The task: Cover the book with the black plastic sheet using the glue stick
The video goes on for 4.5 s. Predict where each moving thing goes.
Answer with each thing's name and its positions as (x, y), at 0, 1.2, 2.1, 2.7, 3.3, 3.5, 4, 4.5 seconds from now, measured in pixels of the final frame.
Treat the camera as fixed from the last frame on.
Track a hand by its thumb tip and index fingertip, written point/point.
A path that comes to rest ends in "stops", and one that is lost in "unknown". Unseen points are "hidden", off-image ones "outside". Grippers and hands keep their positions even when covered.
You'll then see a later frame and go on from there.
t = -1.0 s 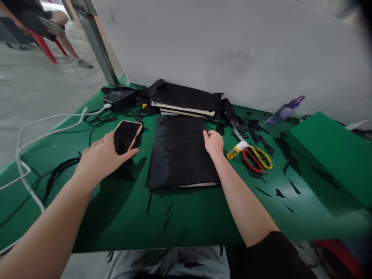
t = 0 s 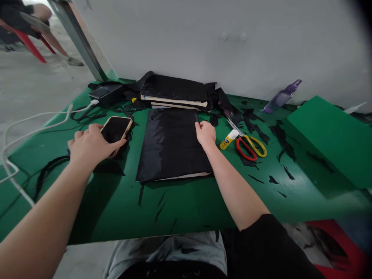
left hand: (125, 137)/(101, 128) (195, 167)/(194, 173) (196, 168)/(193, 172) (197, 170)/(199, 171) (205, 172)/(203, 171) (204, 172)/(205, 170) (207, 172)/(205, 168) (204, 171)/(204, 170)
right hand: (197, 122)/(197, 129) (202, 126)/(206, 125) (208, 170)/(212, 171) (203, 171)/(206, 173) (211, 175)/(217, 178) (208, 175)/(212, 178) (212, 173)/(211, 181) (220, 167)/(216, 171)

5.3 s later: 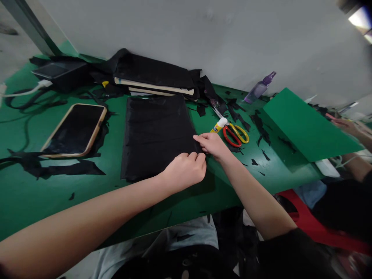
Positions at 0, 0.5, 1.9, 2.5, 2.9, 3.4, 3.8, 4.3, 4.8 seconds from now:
left hand: (199, 163)/(199, 161) (199, 164)/(197, 167) stops
right hand: (193, 135)/(199, 144) (192, 133)/(195, 138) (182, 101)/(187, 111) (181, 105)/(184, 109) (181, 99)/(182, 103) (179, 102)/(182, 103) (179, 97)/(182, 100) (178, 100)/(182, 101) (180, 101)/(183, 98)

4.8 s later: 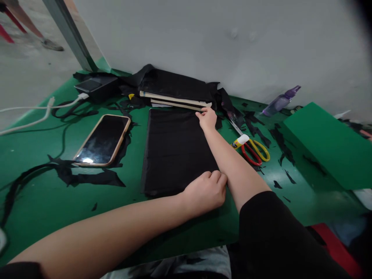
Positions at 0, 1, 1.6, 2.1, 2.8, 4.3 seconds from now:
left hand: (223, 187)/(216, 188) (171, 126)/(159, 113) (169, 125)/(157, 111) (169, 124)/(157, 110) (167, 130)/(158, 118) (167, 131)/(158, 118)
right hand: (198, 113)/(200, 110) (194, 116)/(195, 114) (192, 121)/(199, 111) (195, 152)/(196, 135) (217, 182)/(220, 174) (239, 181)/(238, 185)

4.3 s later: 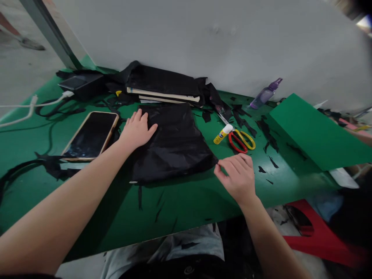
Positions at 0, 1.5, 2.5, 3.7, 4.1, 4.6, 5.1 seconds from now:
black plastic sheet: (170, 144) (173, 149) (171, 150) (172, 149) (173, 149) stops
left hand: (156, 125)/(147, 113) (172, 114)/(167, 104) (172, 117)/(162, 105) (174, 117)/(162, 105) (182, 106)/(179, 98) (187, 107)/(192, 111) (188, 108)/(194, 109)

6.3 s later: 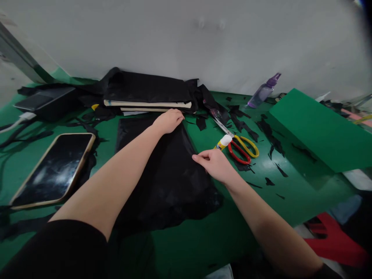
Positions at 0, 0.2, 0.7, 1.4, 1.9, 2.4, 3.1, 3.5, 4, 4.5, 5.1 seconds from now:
black plastic sheet: (165, 173) (165, 173) (164, 173) (164, 174) (163, 173) (162, 172) (161, 171) (159, 165) (160, 168) stops
left hand: (183, 118)/(184, 120) (183, 118)/(184, 120) (183, 118)/(184, 120) (183, 118)/(183, 121) (183, 118)/(183, 121) (183, 118)/(183, 119) (192, 131)/(182, 125) (207, 171)/(210, 174) (206, 180)/(207, 181) (206, 179)/(205, 182) (201, 175)/(205, 183)
right hand: (193, 156)/(199, 168) (193, 157)/(202, 169) (193, 163)/(196, 163) (195, 165)/(197, 170) (202, 178)/(206, 183) (205, 185)/(212, 190) (207, 186)/(216, 191) (208, 187)/(219, 190) (208, 187)/(222, 191) (220, 163)/(229, 174) (219, 155)/(220, 147)

